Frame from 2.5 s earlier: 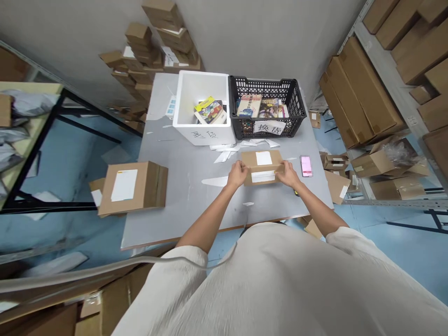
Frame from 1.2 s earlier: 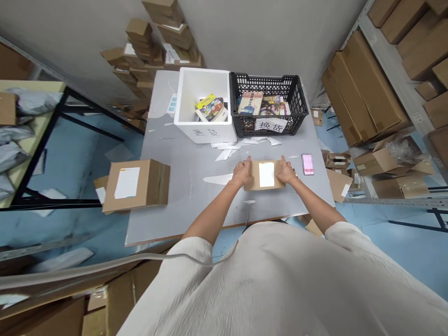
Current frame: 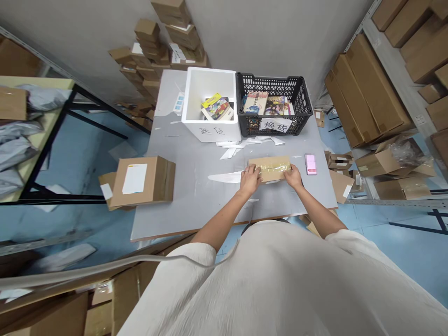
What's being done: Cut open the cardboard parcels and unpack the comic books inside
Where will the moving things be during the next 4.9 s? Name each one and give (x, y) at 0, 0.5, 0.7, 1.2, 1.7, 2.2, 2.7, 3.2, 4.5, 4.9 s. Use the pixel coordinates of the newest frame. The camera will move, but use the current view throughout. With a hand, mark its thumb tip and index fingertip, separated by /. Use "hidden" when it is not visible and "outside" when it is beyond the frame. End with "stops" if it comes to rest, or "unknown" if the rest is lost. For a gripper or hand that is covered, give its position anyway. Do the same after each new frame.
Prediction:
small taped cardboard parcel: (270, 170) (251, 166) (245, 168) (238, 165) (261, 163) (274, 160) (259, 160) (252, 164) (267, 169) (268, 167)
left hand: (260, 179)/(263, 169) (261, 171)/(262, 160) (250, 170)/(253, 162) (227, 170)/(227, 161) (251, 167)/(251, 160) (263, 165)/(263, 158) (271, 163)/(268, 157) (237, 167)/(235, 160) (252, 176)/(249, 168) (258, 179)/(261, 171)
right hand: (285, 171)/(287, 165) (270, 163)/(266, 157) (260, 168)/(255, 161) (252, 172)/(252, 161) (272, 167)/(274, 158) (285, 163)/(285, 156) (273, 166)/(272, 156) (266, 171)/(270, 166) (285, 173)/(288, 170) (296, 179)/(298, 176)

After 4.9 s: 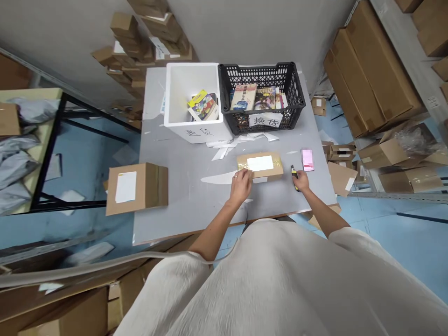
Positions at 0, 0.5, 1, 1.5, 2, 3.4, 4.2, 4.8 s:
black and yellow utility knife: (295, 177) (294, 176) (298, 172) (273, 166) (260, 169) (255, 169) (258, 168) (264, 168)
left hand: (249, 180)/(253, 171) (253, 184)/(257, 175) (253, 186)/(258, 173) (255, 188)/(261, 176) stops
right hand: (293, 176)/(295, 173) (292, 182)/(296, 177) (296, 175)/(298, 173) (274, 168)/(273, 165) (259, 171)/(258, 168) (256, 169)/(256, 169) (260, 169)/(259, 168) (266, 168)/(265, 168)

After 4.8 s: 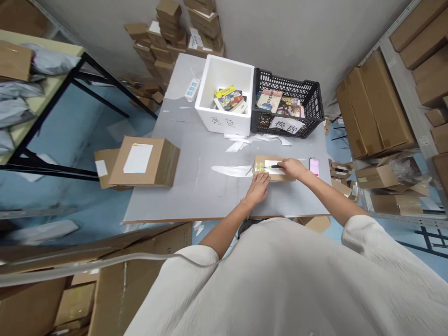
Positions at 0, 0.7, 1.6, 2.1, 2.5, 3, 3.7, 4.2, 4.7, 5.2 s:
black and yellow utility knife: (280, 167) (295, 168) (309, 168) (308, 169) (305, 171) (299, 167) (302, 174) (305, 173) (301, 174) (300, 174)
left hand: (264, 189)/(272, 177) (267, 185)/(272, 173) (269, 181)/(270, 171) (278, 178)/(281, 169) (277, 180)/(280, 169) (277, 180)/(280, 171) (277, 180)/(280, 171) (281, 175)/(282, 165) (279, 167)/(283, 159) (282, 166)/(283, 156)
right hand: (281, 168)/(279, 168) (296, 169)/(294, 169) (312, 170)/(308, 170) (310, 171)/(306, 171) (306, 173)/(303, 173) (303, 167)/(299, 168) (301, 175)/(303, 179) (306, 174)/(305, 177) (303, 177)/(299, 172) (302, 178)/(298, 172)

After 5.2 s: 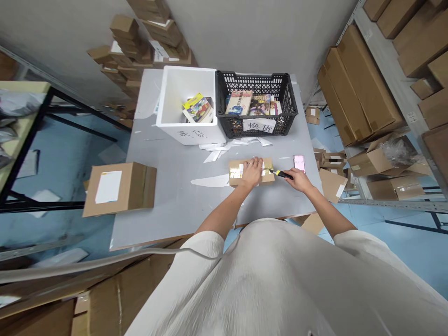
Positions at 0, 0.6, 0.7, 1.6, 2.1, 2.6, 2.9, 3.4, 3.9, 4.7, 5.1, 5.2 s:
black and yellow utility knife: (283, 175) (282, 174) (282, 174) (282, 166) (258, 161) (271, 167) (268, 169) (264, 156) (278, 166) (285, 170) stops
left hand: (261, 169)/(262, 158) (261, 170)/(262, 160) (261, 170)/(262, 160) (259, 174)/(260, 163) (248, 183)/(249, 178) (248, 177)/(250, 174) (248, 176)/(249, 168) (267, 184)/(262, 167) (254, 187)/(266, 168) (260, 184)/(266, 171) (260, 185)/(265, 175) (260, 185)/(266, 175)
right hand: (285, 178)/(282, 172) (283, 177)/(280, 172) (284, 177)/(281, 171) (282, 169)/(281, 163) (260, 166)/(259, 161) (270, 172)/(272, 169) (267, 174)/(268, 172) (263, 159)/(265, 157) (276, 169)/(278, 168) (284, 173)/(287, 172) stops

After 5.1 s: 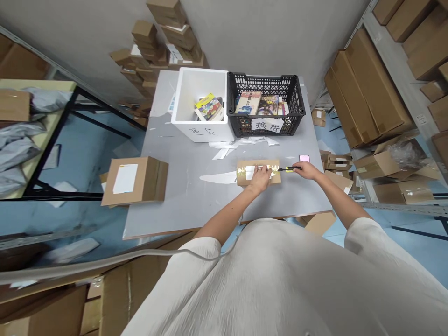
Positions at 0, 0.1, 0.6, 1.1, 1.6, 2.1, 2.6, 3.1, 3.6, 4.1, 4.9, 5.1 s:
small taped cardboard parcel: (258, 173) (258, 173) (258, 173) (258, 173) (259, 172) (259, 171) (258, 171) (258, 171) (258, 171) (258, 173) (265, 181) (265, 179)
left hand: (266, 183)/(271, 173) (266, 183)/(272, 173) (266, 184)/(272, 173) (266, 184)/(270, 173) (268, 181)/(272, 166) (265, 173)/(271, 161) (267, 171)/(271, 160) (268, 171)/(271, 159) (267, 170)/(270, 161) (257, 182)/(253, 166) (256, 182)/(252, 172) (254, 173)/(251, 164)
right hand: (292, 170)/(291, 170) (291, 169)/(290, 169) (287, 167)/(285, 167) (291, 172)/(291, 175) (294, 175)/(296, 176) (291, 175)/(288, 174) (291, 178)/(287, 172) (289, 177)/(287, 171) (295, 170)/(295, 164) (282, 172)/(284, 169) (286, 172)/(288, 171) (287, 168)/(289, 167)

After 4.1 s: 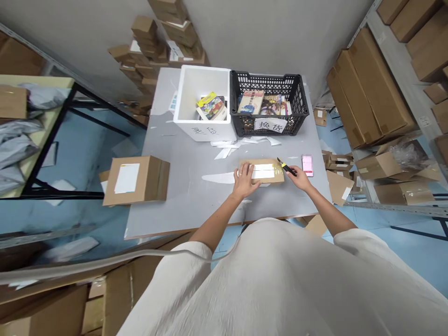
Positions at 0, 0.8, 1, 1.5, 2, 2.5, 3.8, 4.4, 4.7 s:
small taped cardboard parcel: (261, 173) (267, 181) (268, 179) (267, 167) (267, 165) (266, 176) (266, 162) stops
black and yellow utility knife: (287, 168) (292, 169) (294, 167) (289, 169) (286, 172) (290, 172) (279, 157) (264, 158) (263, 158)
left hand: (260, 182)/(256, 166) (259, 182)/(255, 172) (257, 173)/(254, 164) (255, 178)/(252, 162) (253, 182)/(253, 168) (253, 182)/(247, 171) (256, 180)/(262, 165) stops
right hand: (286, 172)/(286, 169) (289, 172)/(291, 171) (290, 169)/(292, 167) (287, 173)/(288, 172) (284, 175)/(287, 174) (288, 175)/(290, 174) (276, 161)/(276, 157) (261, 159)/(263, 162) (260, 158)/(264, 162)

